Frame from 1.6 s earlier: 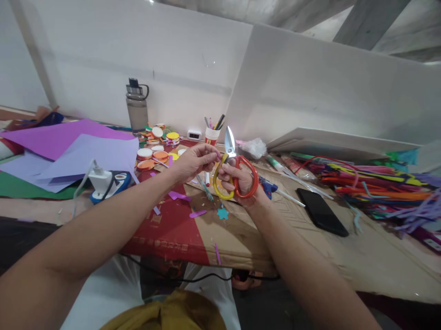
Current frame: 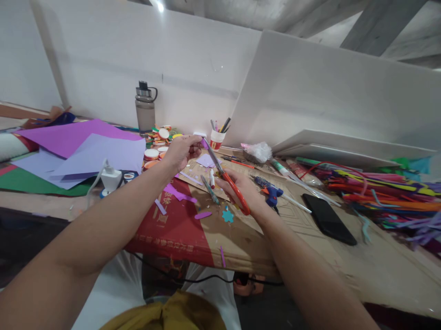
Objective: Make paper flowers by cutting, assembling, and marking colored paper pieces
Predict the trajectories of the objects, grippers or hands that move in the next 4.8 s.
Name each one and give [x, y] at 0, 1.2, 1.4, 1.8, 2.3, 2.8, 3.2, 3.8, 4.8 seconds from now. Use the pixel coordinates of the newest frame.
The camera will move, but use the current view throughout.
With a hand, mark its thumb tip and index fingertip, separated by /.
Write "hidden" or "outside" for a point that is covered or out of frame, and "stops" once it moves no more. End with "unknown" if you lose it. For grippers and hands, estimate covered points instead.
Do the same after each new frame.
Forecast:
red and yellow scissors: [227, 180] [226, 179] [226, 178] [226, 177] [225, 179] [226, 179] [226, 179] [225, 179] [236, 173]
small purple paper piece: [205, 144] [205, 143] [205, 141] [204, 141] [202, 139] [206, 143] [206, 143] [205, 143] [207, 188]
left hand: [203, 138]/[201, 141] [202, 138]/[201, 140] [201, 138]/[202, 139] [200, 138]/[201, 139] [197, 136]/[197, 138] [202, 140]/[202, 141] [202, 139]/[201, 142] [202, 140]/[201, 141] [210, 184]/[211, 178]
right hand: [213, 181]/[217, 185] [215, 180]/[216, 184] [215, 179]/[215, 182] [212, 179]/[218, 182] [217, 177]/[220, 184] [217, 178]/[220, 183] [217, 180]/[218, 182] [216, 180]/[218, 184] [225, 170]/[228, 176]

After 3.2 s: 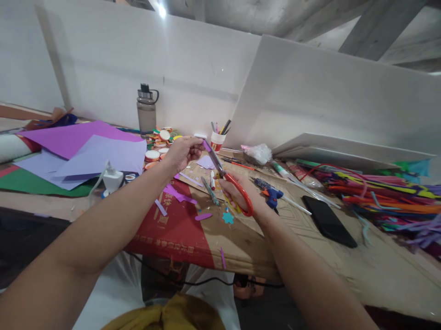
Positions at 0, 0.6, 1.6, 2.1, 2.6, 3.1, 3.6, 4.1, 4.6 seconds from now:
red and yellow scissors: [227, 181] [226, 181] [236, 174] [236, 175] [235, 175] [235, 175] [234, 175] [233, 174] [239, 173]
small purple paper piece: [207, 145] [206, 145] [208, 190] [202, 206] [203, 209] stops
purple paper petal: [204, 216] [204, 216] [204, 216] [204, 216] [204, 216] [204, 216] [203, 218] [209, 220] [217, 193]
left hand: [203, 141]/[202, 143] [203, 141]/[201, 143] [211, 185]/[211, 179] [205, 203]/[209, 200] [209, 209]/[207, 206] [209, 207]/[208, 206] [208, 218]/[210, 216] [209, 221]/[212, 222] [218, 191]/[221, 191]
right hand: [217, 181]/[218, 183] [217, 182]/[219, 186] [226, 172]/[229, 178] [224, 173]/[229, 178] [222, 174]/[230, 179] [223, 174]/[230, 179] [222, 175]/[227, 178] [222, 175]/[226, 177] [228, 169]/[231, 172]

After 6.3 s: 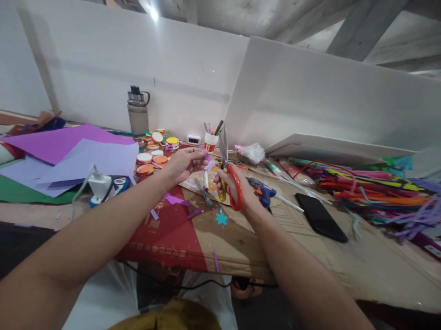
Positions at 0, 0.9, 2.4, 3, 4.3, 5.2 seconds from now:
red and yellow scissors: [227, 172] [233, 171] [233, 170] [233, 169] [221, 179] [220, 179]
small purple paper piece: [195, 214] [195, 214] [195, 216] [196, 212] [206, 151] [206, 152]
purple paper petal: [207, 158] [209, 158] [217, 215] stops
left hand: [206, 152]/[204, 153] [211, 153]/[206, 156] [199, 204]/[202, 199] [199, 204]/[206, 201] [203, 149]/[202, 148] [204, 148]/[203, 150]
right hand: [215, 169]/[218, 170] [220, 170]/[223, 167] [219, 169]/[223, 167] [217, 169]/[223, 169] [207, 179]/[214, 182] [207, 178]/[214, 183]

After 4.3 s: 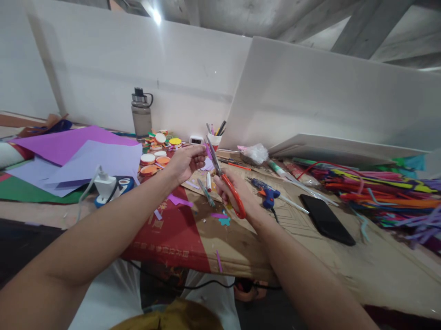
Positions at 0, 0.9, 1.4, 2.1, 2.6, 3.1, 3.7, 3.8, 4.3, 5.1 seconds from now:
red and yellow scissors: [224, 180] [223, 179] [223, 180] [223, 179] [225, 180] [225, 178] [226, 178] [226, 177] [223, 179] [237, 168]
small purple paper piece: [209, 152] [210, 152] [209, 153] [209, 153] [212, 155] [213, 154] [213, 154] [213, 154] [210, 153] [217, 163]
left hand: [206, 149]/[205, 149] [208, 149]/[206, 150] [208, 151]/[205, 152] [208, 149]/[206, 151] [211, 149]/[207, 150] [210, 147]/[207, 150] [209, 141]/[209, 149] [212, 145]/[209, 151] [209, 151]/[209, 151] [218, 158]/[212, 162]
right hand: [210, 179]/[217, 183] [210, 179]/[218, 183] [210, 180]/[218, 184] [210, 181]/[219, 185] [211, 178]/[217, 183] [212, 177]/[219, 183] [211, 177]/[219, 182] [211, 176]/[218, 182] [211, 178]/[216, 184] [221, 169]/[228, 162]

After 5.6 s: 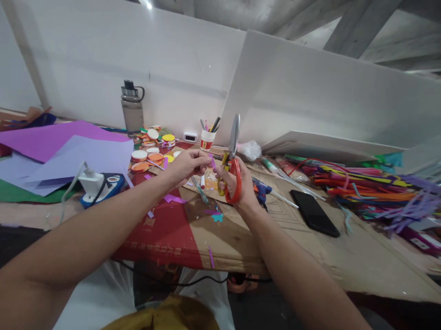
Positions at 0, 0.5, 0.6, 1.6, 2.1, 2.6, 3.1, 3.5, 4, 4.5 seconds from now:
red and yellow scissors: [232, 164] [230, 169] [228, 169] [215, 172] [214, 173] [214, 173] [225, 172] stops
small purple paper piece: [213, 163] [215, 162] [216, 163] [204, 148] [205, 150] [205, 151] [204, 183] hidden hidden hidden
left hand: [215, 158]/[209, 164] [216, 159]/[219, 160] [217, 161]/[218, 163] [205, 148]/[201, 151] [206, 147]/[201, 152] [208, 148]/[202, 152] [209, 184]/[203, 184] [204, 203]/[199, 203] [207, 212]/[212, 215] [209, 209]/[213, 212]
right hand: [215, 166]/[223, 160] [218, 167]/[222, 166] [217, 168]/[221, 167] [207, 171]/[211, 179] [205, 172]/[208, 177] [205, 172]/[210, 180] [214, 164]/[218, 172] [213, 166]/[217, 173] [211, 167]/[213, 171] [213, 165]/[214, 168]

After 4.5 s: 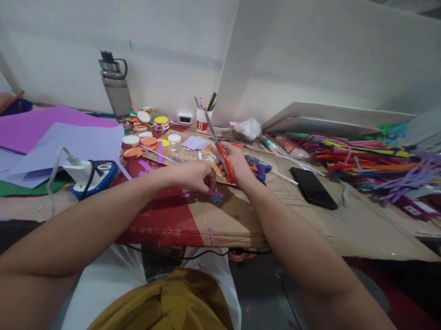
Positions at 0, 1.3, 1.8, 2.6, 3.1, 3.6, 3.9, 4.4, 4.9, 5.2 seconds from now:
red and yellow scissors: [220, 149] hidden [220, 157] [215, 160] [212, 159] [194, 156] [194, 156] hidden hidden hidden
small purple paper piece: hidden [191, 192] [184, 198] [184, 198] [184, 198] [184, 198] hidden hidden hidden hidden
purple paper petal: [214, 194] [194, 193] [189, 197] [189, 197] [189, 197] [189, 197] hidden hidden hidden hidden
left hand: [206, 191]/[210, 193] [200, 192]/[194, 192] [193, 138]/[192, 138] [213, 168]/[215, 169] [232, 181]/[215, 183] [207, 154]/[192, 174] [213, 184]/[200, 191] [222, 218]/[205, 216] [220, 212]/[203, 212] [217, 206]/[204, 207]

